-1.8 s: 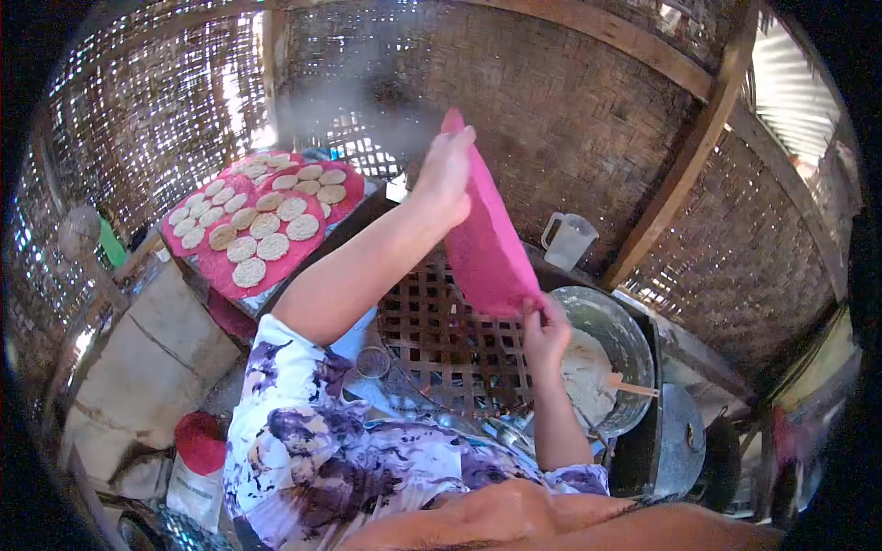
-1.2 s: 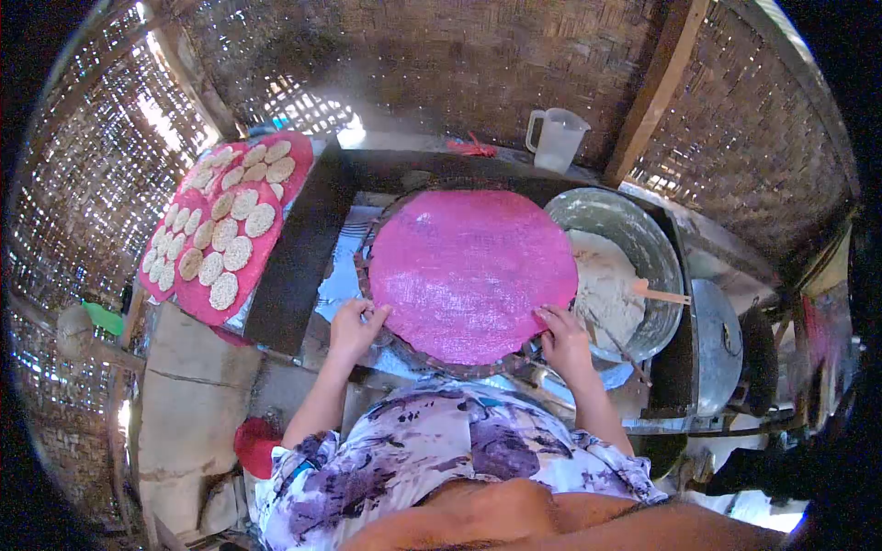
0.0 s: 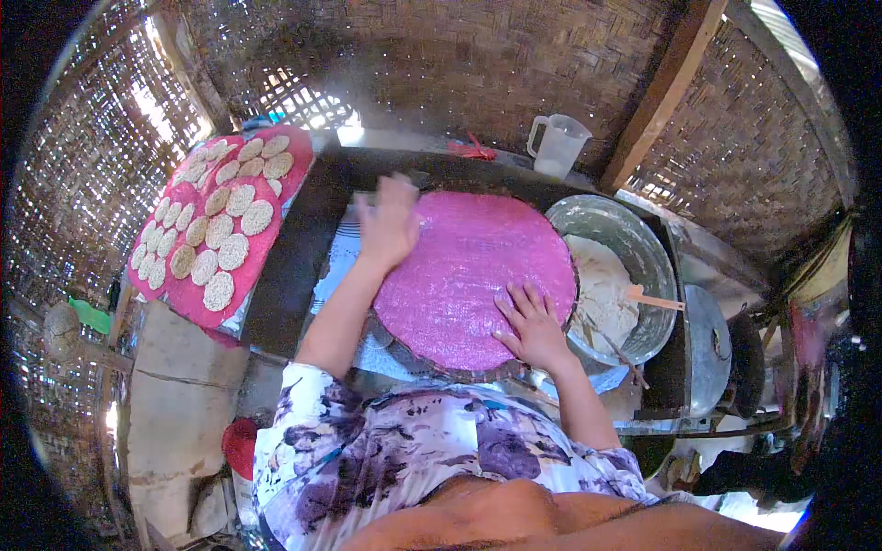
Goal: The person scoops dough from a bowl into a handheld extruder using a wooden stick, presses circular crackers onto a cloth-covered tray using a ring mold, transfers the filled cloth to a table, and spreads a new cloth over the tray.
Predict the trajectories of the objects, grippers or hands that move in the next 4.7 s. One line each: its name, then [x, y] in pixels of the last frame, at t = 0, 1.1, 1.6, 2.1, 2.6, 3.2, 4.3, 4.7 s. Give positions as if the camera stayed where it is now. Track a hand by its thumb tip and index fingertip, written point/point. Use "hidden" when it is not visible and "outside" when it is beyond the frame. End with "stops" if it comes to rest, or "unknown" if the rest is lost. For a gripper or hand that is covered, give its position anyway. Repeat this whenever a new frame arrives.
round pink cloth: [473, 278] [451, 270] stops
metal extruder barrel with handles: hidden [534, 384] [565, 409] [589, 405] [571, 344] [408, 329] [403, 312] [416, 306]
wooden extruder plunger with white piston: hidden [546, 378] [575, 407] [599, 404] [601, 338] [467, 292] [440, 281] [454, 279]
left hand: [418, 217]/[409, 186] [362, 331]/[358, 326] [416, 298]/[413, 285] [430, 304]/[430, 287] [425, 301]/[425, 281] [339, 201]/[385, 205] [320, 210]/[356, 201] [340, 211]/[372, 208]
right hand: [499, 335]/[501, 299] [543, 404]/[564, 368] [582, 446]/[590, 414] [617, 446]/[616, 408] [620, 412]/[595, 371] [520, 307]/[486, 334] [475, 287]/[479, 313] [490, 293]/[502, 314]

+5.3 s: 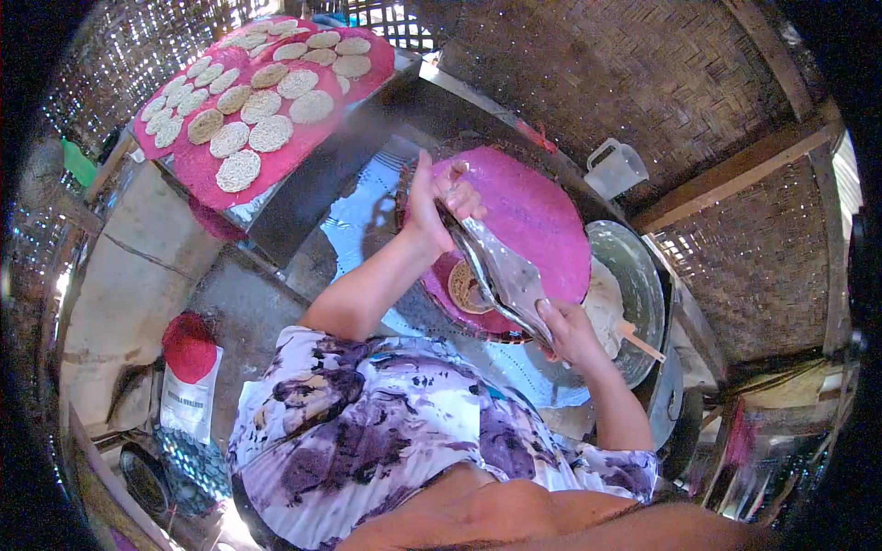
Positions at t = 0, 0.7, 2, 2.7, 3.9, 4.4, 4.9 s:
white ring mold: [473, 285] [473, 285] [445, 230] hidden [449, 235] stops
metal extruder barrel with handles: [487, 280] [512, 277] [355, 200] [472, 233] [539, 197] [449, 145] [359, 149]
wooden extruder plunger with white piston: [510, 273] [537, 271] [352, 185] [498, 229] [623, 254] [557, 171] [459, 153]
dough-coated wooden stick: [599, 377] [599, 377] [599, 377] [599, 377] [599, 377] [627, 362] [597, 294]
left hand: [422, 152]/[464, 166] [438, 143]/[496, 159] [376, 185]/[384, 186] [478, 234]/[473, 213] [568, 198]/[578, 170] [464, 123]/[487, 103] [367, 130]/[393, 115]
right hand: [540, 304]/[535, 329] [568, 303]/[559, 300] [476, 216]/[481, 214] [511, 179]/[540, 130] [615, 311]/[636, 301] [628, 358]/[627, 356] [598, 301]/[597, 303]

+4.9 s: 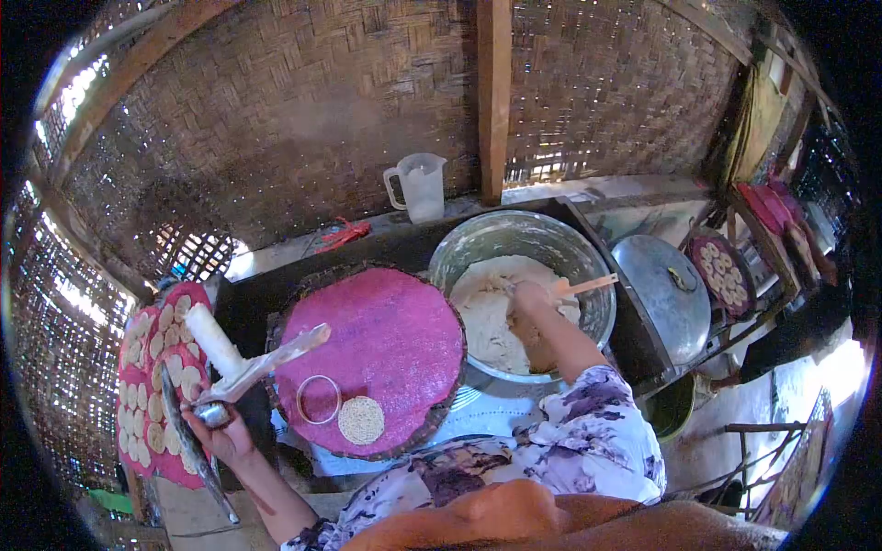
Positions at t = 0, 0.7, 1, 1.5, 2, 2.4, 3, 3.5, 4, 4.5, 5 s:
metal extruder barrel with handles: [190, 434] [159, 452] [147, 513] [250, 487] [252, 466] [252, 459] [259, 444] [223, 458] [253, 459] [246, 451] [213, 436]
wooden extruder plunger with white piston: [241, 372] [225, 415] [236, 487] [252, 492] [269, 496] [283, 499] [286, 500] [278, 507] [275, 513] [298, 515] [281, 480]
dough-coated wooden stick: [513, 287] [513, 285] [503, 273] [293, 448] [262, 513] [250, 466] [257, 468] [273, 435] [262, 453] [246, 489] [255, 446]
left hand: [184, 420]/[185, 400] [169, 439]/[158, 432] [173, 482]/[157, 462] [259, 490]/[240, 457] [255, 468]/[239, 445] [250, 455]/[237, 435] [257, 448]/[246, 433] [223, 447]/[223, 426] [247, 461]/[237, 453] [257, 457]/[249, 434] [189, 426]/[199, 412]
right hand: [516, 294]/[518, 294] [513, 296]/[518, 297] [525, 298]/[521, 298] [331, 441]/[299, 416] [268, 492]/[233, 494] [281, 457]/[261, 437] [274, 468]/[248, 461] [299, 424]/[285, 412] [275, 445]/[285, 426] [262, 472]/[238, 480] [288, 433]/[284, 421]

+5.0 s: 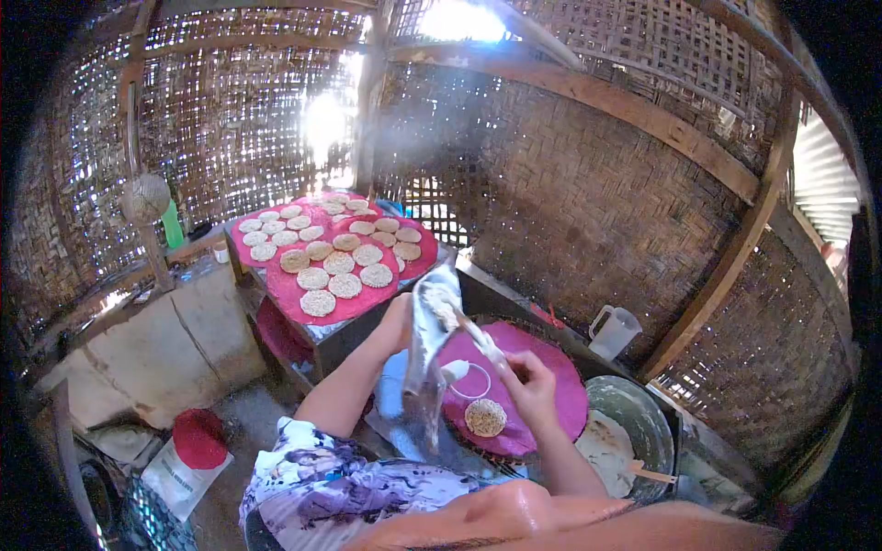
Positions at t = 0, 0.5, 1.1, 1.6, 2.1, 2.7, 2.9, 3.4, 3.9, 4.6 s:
metal extruder barrel with handles: [433, 317] [433, 322] [448, 328] [387, 276] [438, 330] [457, 344] [454, 351] [452, 363] [464, 351] [475, 363]
wooden extruder plunger with white piston: [434, 386] [438, 390] [444, 397] [443, 366] [553, 380] [511, 339] [495, 338] [486, 343] [514, 330] [508, 345]
dough-coated wooden stick: [489, 350] [507, 359] [524, 341] hidden hidden hidden hidden hidden hidden hidden
left hand: [426, 294]/[448, 297] [436, 311]/[452, 311] [466, 325]/[468, 311] [419, 303]/[422, 284] [470, 290]/[484, 273] [465, 378]/[470, 353] [464, 381]/[467, 355] [466, 392]/[471, 351] [441, 291]/[485, 238] [432, 277]/[466, 276]
right hand: [501, 366]/[503, 359] [507, 369]/[516, 360] [531, 354]/[537, 349] [626, 423]/[639, 412] [595, 381]/[533, 367] [492, 388]/[513, 332] [477, 392]/[495, 341] [476, 384]/[498, 334] [551, 371]/[498, 395] [535, 359]/[510, 392]

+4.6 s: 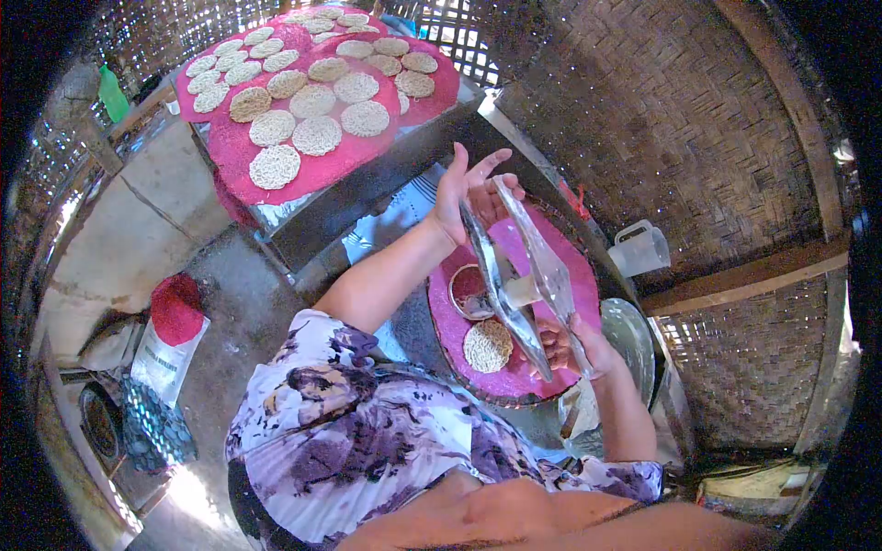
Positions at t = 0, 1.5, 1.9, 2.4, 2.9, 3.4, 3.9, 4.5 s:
white ring mold: [473, 291] [473, 291] [473, 291] [476, 292] [496, 257] [488, 244] stops
metal extruder barrel with handles: [496, 292] [495, 283] [530, 275] [386, 231] [356, 227] [361, 229] [483, 218] [524, 240]
wooden extruder plunger with white piston: [547, 280] [524, 272] [570, 264] [388, 213] [337, 211] [345, 213] [523, 216] [550, 230]
left hand: [453, 144]/[507, 153] [442, 139]/[489, 160] [488, 165]/[532, 171] [396, 205]/[428, 212] [339, 192]/[390, 199] [360, 210]/[381, 200] [486, 234]/[498, 195] [469, 114]/[523, 120]
right hand: [578, 315]/[528, 329] [538, 323]/[531, 318] [579, 330]/[576, 292] [509, 285]/[512, 288] [528, 259]/[534, 260] [516, 247]/[524, 251] [540, 263]/[492, 278] [578, 250]/[551, 277]

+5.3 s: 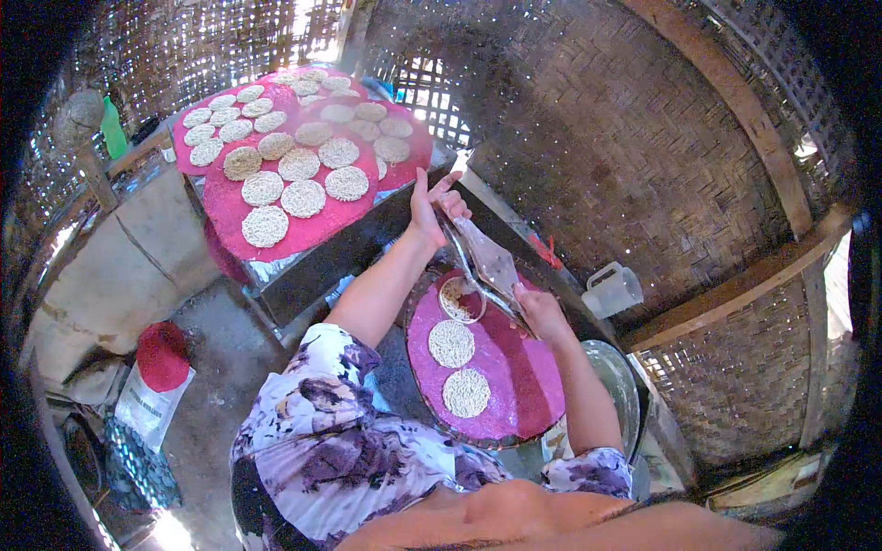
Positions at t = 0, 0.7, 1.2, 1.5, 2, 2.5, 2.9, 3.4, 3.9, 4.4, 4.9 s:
metal extruder barrel with handles: [475, 278] [475, 295] [505, 258] [532, 277] [534, 444] [528, 440] [420, 374] [260, 350] [306, 326] [270, 321] [328, 322]
wooden extruder plunger with white piston: [493, 264] [494, 285] [522, 252] [555, 272] [584, 502] [665, 473] [519, 370] [361, 322] [389, 334] [344, 342] [404, 340]
dough-coated wooden stick: hidden hidden hidden hidden hidden hidden hidden [571, 453] [613, 433] [595, 421] [577, 414]
left hand: [417, 168]/[459, 176] [422, 189]/[451, 205] [462, 181]/[488, 191] [534, 287]/[528, 267] [507, 451]/[518, 428] [541, 416]/[578, 404] [420, 383]/[443, 353] [258, 335]/[297, 308] [331, 314]/[342, 297] [271, 334]/[293, 317] [338, 315]/[361, 298]
right hand: [519, 285]/[514, 316] [519, 308]/[518, 335] [531, 292]/[514, 302] [560, 303]/[574, 278] [559, 493]/[591, 479] [686, 502]/[695, 512] [611, 456]/[627, 437] [570, 465]/[575, 460] [613, 433]/[611, 430] [594, 408]/[593, 409] [574, 404]/[573, 405]

